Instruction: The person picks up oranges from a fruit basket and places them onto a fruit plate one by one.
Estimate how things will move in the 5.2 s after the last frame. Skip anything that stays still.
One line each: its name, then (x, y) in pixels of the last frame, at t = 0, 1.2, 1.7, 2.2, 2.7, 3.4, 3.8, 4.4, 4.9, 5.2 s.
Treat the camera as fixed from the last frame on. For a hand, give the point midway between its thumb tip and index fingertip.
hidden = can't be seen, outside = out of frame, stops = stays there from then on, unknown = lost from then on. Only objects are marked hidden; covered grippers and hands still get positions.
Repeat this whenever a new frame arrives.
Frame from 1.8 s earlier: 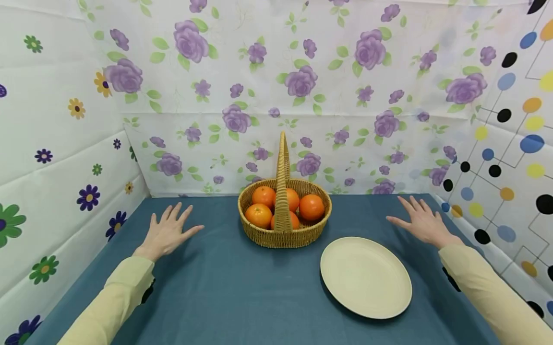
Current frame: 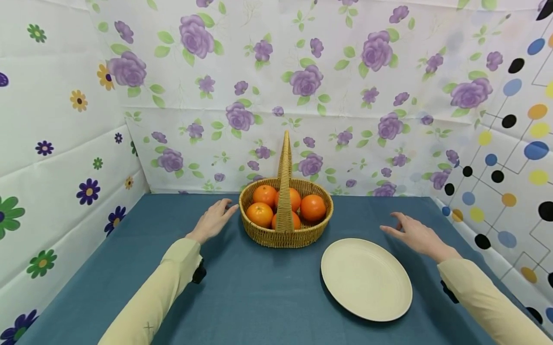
cream round plate: (367, 280) (367, 280) (367, 280) (367, 280) (367, 279) (364, 278) (362, 277) (356, 277) (351, 277) (347, 276)
right hand: (381, 220) (376, 244) (372, 249) (376, 253) (377, 253) (376, 253) (375, 254) (371, 253) (366, 253) (363, 253)

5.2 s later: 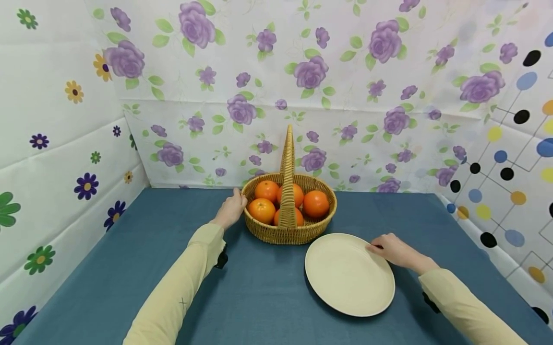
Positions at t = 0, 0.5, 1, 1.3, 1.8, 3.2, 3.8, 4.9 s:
cream round plate: (350, 274) (344, 276) (338, 277) (335, 278) (330, 279) (308, 284) (303, 284) (301, 284)
right hand: (366, 251) (361, 251) (357, 252) (353, 252) (348, 254) (329, 257) stops

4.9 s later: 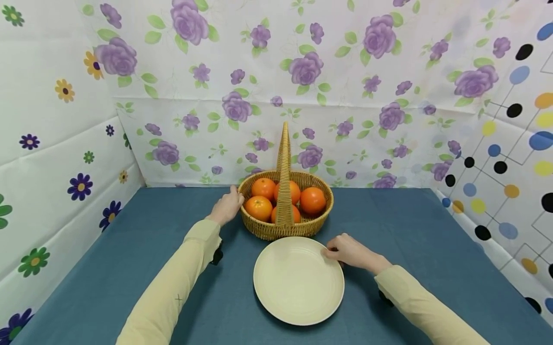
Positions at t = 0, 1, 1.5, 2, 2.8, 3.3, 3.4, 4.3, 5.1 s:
left hand: (238, 195) (244, 189) (254, 192) (257, 193) (260, 200) (262, 196) (262, 196) (264, 201) (266, 201)

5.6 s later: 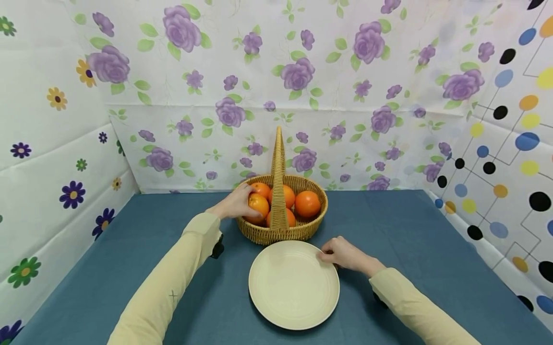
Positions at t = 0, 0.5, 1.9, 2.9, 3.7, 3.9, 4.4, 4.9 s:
light-coloured orange: (256, 208) (253, 203) (246, 195) (242, 192) (239, 196) (239, 198) (239, 204) (240, 207)
left hand: (258, 201) (256, 198) (248, 191) (245, 189) (243, 192) (243, 195) (242, 200) (243, 203)

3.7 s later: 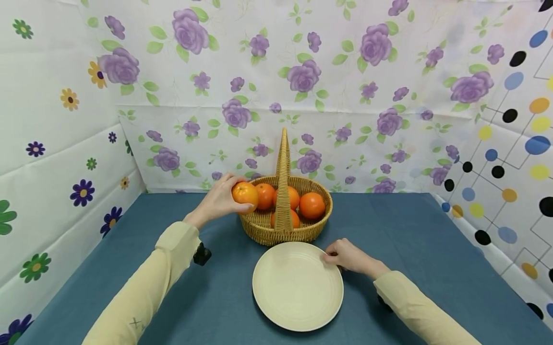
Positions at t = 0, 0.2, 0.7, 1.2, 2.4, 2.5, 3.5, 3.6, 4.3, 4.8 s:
light-coloured orange: (245, 196) (245, 199) (244, 204) (245, 207) (254, 227) (256, 229) (270, 244) (271, 244) (284, 251) (291, 254)
left hand: (248, 193) (248, 195) (247, 200) (248, 203) (259, 223) (260, 225) (273, 240) (274, 241) (286, 248) (293, 250)

